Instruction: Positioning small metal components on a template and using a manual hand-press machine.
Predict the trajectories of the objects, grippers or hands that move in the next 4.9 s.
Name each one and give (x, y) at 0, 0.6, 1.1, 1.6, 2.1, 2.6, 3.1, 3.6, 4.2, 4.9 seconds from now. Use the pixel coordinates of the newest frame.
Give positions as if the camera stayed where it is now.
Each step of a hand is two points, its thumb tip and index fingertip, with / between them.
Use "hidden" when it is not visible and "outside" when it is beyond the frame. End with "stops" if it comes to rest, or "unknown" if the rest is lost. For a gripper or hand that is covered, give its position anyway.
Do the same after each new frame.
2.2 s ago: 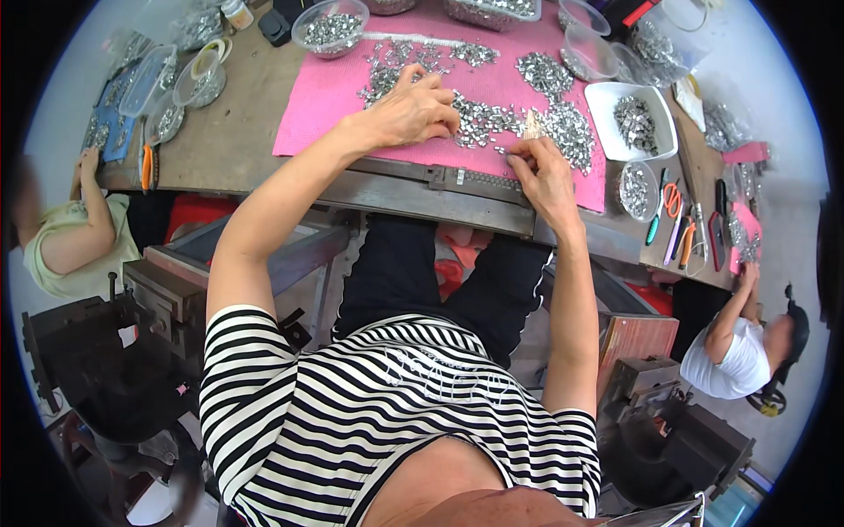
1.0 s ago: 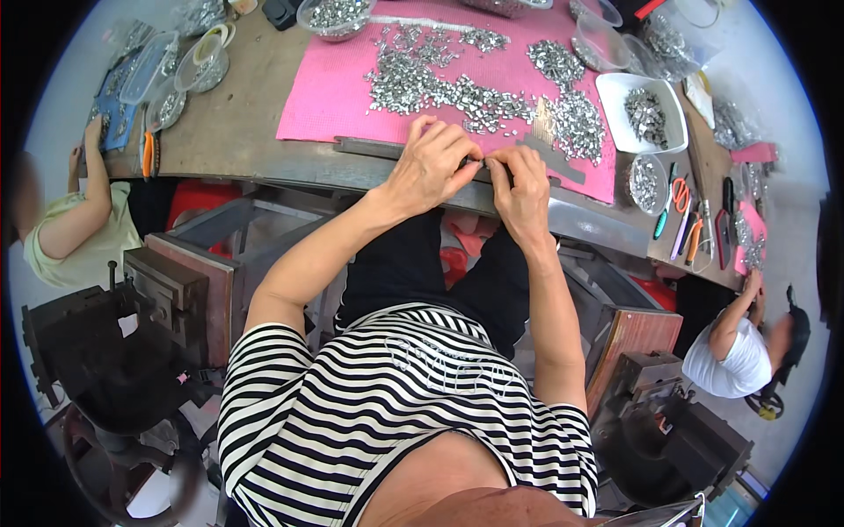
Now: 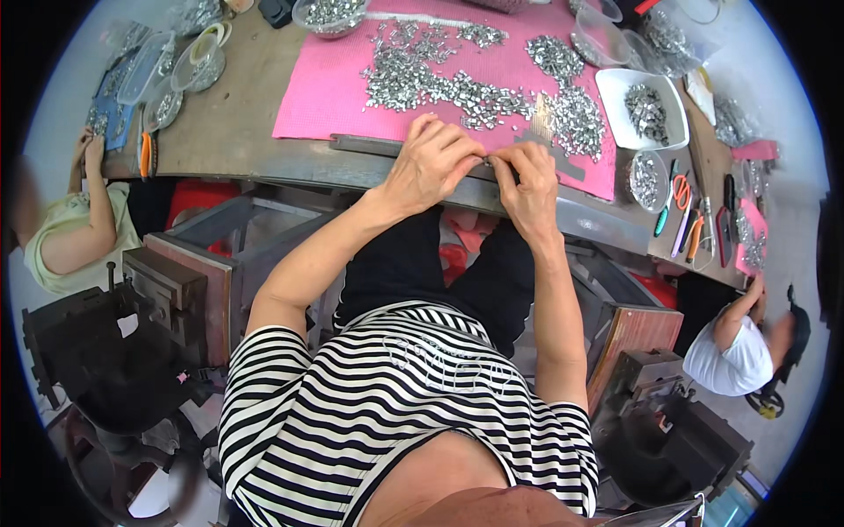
left hand: (474, 162)/(477, 153) (482, 165)/(488, 155) (478, 157)/(484, 151) (489, 159)/(486, 142) (457, 115)/(463, 101) (436, 126)/(442, 117) (454, 116)/(459, 111) (445, 119)/(447, 117) (461, 128)/(461, 123) (473, 145)/(473, 137)
right hand: (495, 159)/(498, 156) (515, 132)/(520, 129) (498, 164)/(503, 158) (512, 147)/(523, 143) (512, 128)/(515, 112) (521, 140)/(514, 129) (512, 135)/(509, 125) (505, 131)/(507, 127) (506, 137)/(510, 131) (514, 161)/(516, 152)

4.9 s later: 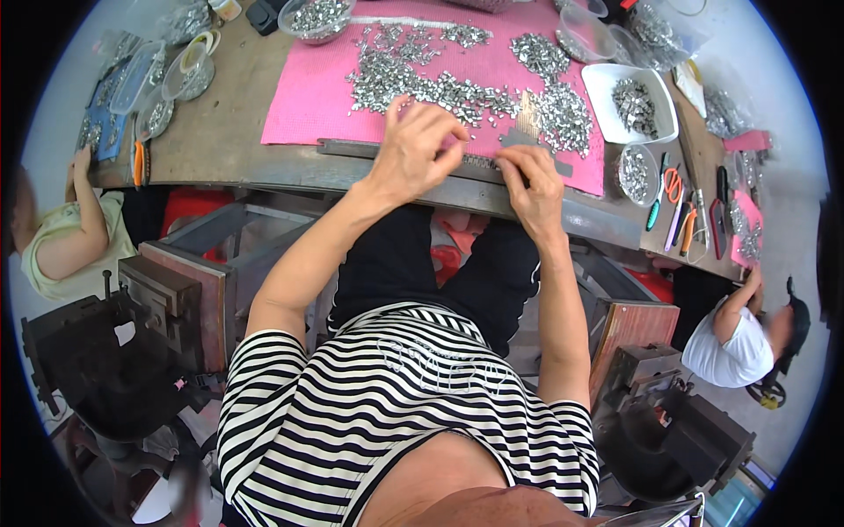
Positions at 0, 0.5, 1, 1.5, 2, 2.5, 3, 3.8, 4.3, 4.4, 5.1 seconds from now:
left hand: (459, 145)/(459, 137) (433, 117)/(428, 110) (437, 106)/(430, 103) (431, 107)/(432, 102) (494, 171)/(502, 162) (501, 171)/(504, 162) (482, 164)/(483, 156) (481, 163)/(481, 156) (503, 173)/(500, 165) (505, 173)/(500, 166) (375, 33)/(341, 2)
right hand: (501, 160)/(503, 150) (498, 124)/(503, 122) (508, 164)/(508, 159) (503, 132)/(505, 127) (513, 145)/(517, 143) (520, 169)/(526, 164) (498, 167)/(505, 163) (493, 164)/(497, 162) (520, 165)/(522, 158) (521, 166)/(520, 160) (527, 166)/(526, 160)

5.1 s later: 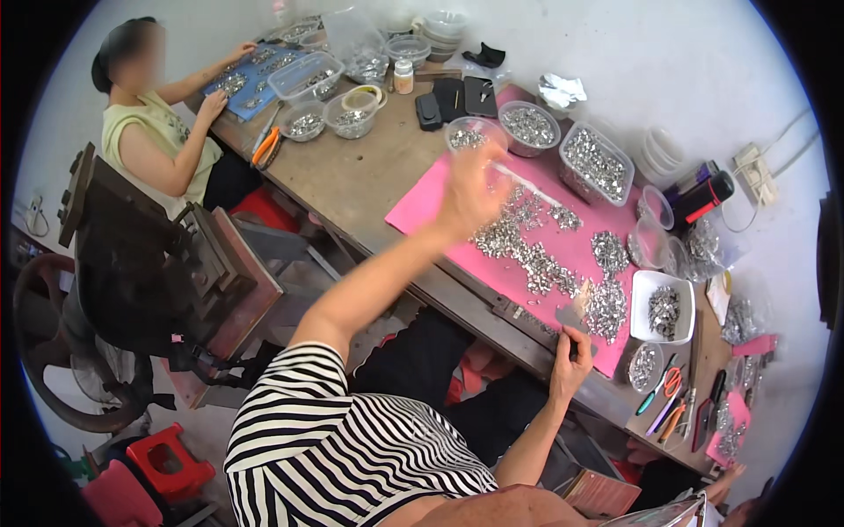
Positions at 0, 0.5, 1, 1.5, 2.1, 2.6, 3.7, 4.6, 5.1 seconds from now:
left hand: (511, 187)/(502, 150) (537, 287)/(544, 277) (538, 326)/(543, 321) (539, 328)/(547, 323) (540, 324)/(543, 319) (541, 324)/(544, 319) (547, 325)/(551, 315) (536, 318)/(543, 312) (430, 262)/(434, 239)
right hand: (564, 335)/(565, 330) (564, 329)/(565, 323) (568, 323)/(569, 316) (563, 324)/(560, 318) (558, 322)/(559, 319) (554, 327)/(557, 327) (571, 291)/(577, 294) (559, 333)/(566, 331) (553, 330)/(561, 328)

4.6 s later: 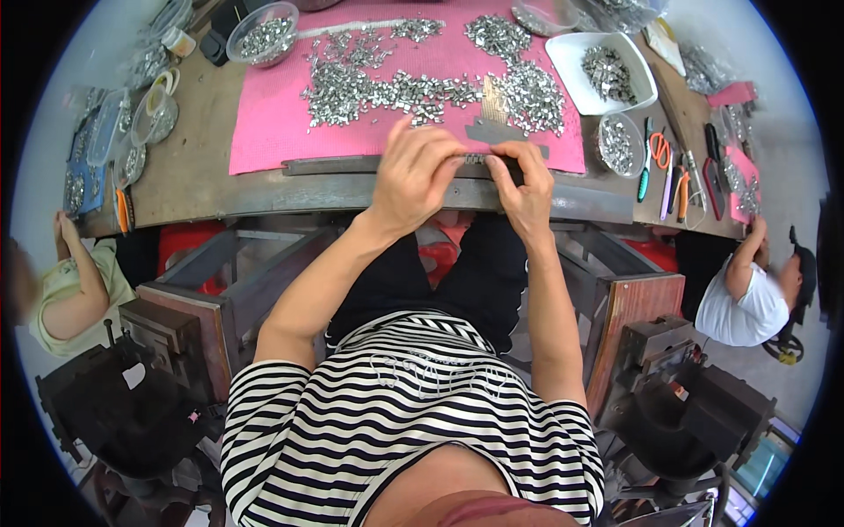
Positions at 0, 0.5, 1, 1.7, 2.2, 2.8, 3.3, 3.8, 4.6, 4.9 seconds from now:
long dark metal template bar: (393, 165) (393, 165) (460, 166) (473, 162) (465, 160) (508, 144) (504, 146) (499, 143) (486, 134) (497, 138)
left hand: (449, 156)/(451, 146) (304, 176)/(289, 154) (400, 187)/(404, 153) (450, 165)/(461, 140) (454, 169)/(465, 145) (497, 163)/(484, 149) (497, 163)/(484, 149) (491, 159)/(481, 138) (345, 342)/(336, 354) (325, 329)/(324, 346)
right hand: (491, 156)/(497, 149) (482, 156)/(490, 150) (517, 139)/(518, 141) (523, 162)/(517, 153) (519, 154)/(509, 165) (564, 147)/(553, 152) (562, 141)/(553, 149) (556, 133)/(548, 141) (555, 139)/(546, 146) (563, 142)/(554, 150)

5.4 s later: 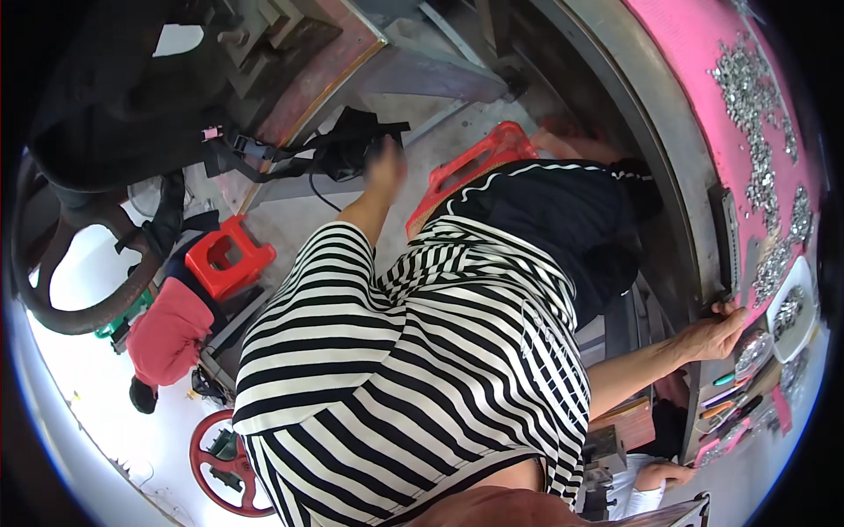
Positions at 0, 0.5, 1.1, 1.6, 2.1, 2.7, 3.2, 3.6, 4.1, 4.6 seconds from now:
long dark metal template bar: (725, 245) (719, 240) (720, 242) (729, 247) (732, 247) (738, 258) (717, 229) (717, 226) (718, 238) (725, 240)
black device with strap and cable: (361, 148) (388, 146) (380, 150) (368, 150) (370, 152) (370, 138) hidden hidden hidden hidden
left hand: (387, 136)/(380, 151) (373, 132)/(400, 155) (391, 140)/(401, 165) (399, 155)/(383, 173) (405, 156)/(385, 174) (408, 144)/(398, 162) (480, 134)/(481, 134) (690, 203)/(708, 203) (697, 220)/(724, 209) (719, 188)/(723, 189)
right hand: (744, 311)/(733, 303) (738, 310)/(729, 301) (740, 310)/(729, 301) (745, 311)/(734, 304) (745, 310)/(734, 304) (747, 320)/(738, 312) (730, 286)/(712, 285) (722, 277)/(729, 271) (777, 261)/(778, 257) (789, 222)/(788, 221)

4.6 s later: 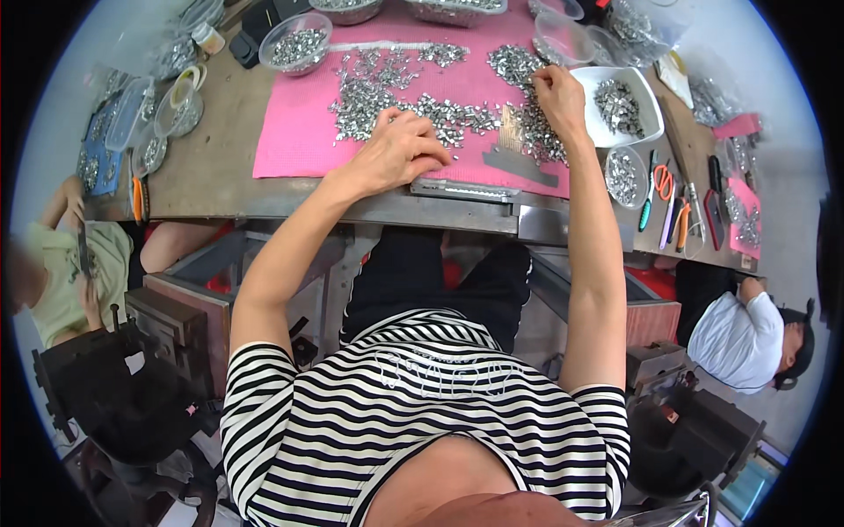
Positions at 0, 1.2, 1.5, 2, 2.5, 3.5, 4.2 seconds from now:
left hand: (438, 167)/(443, 163) (434, 168)/(430, 164) (443, 180)/(439, 176) (444, 193)/(447, 178) (439, 196)/(438, 162) (438, 198)/(436, 164) (424, 143)/(425, 136)
right hand: (536, 77)/(536, 76) (506, 156)/(510, 153) (528, 169)/(531, 168) (518, 184)/(521, 185) (510, 189)/(515, 188) (493, 157)/(499, 154) (467, 144)/(464, 140)

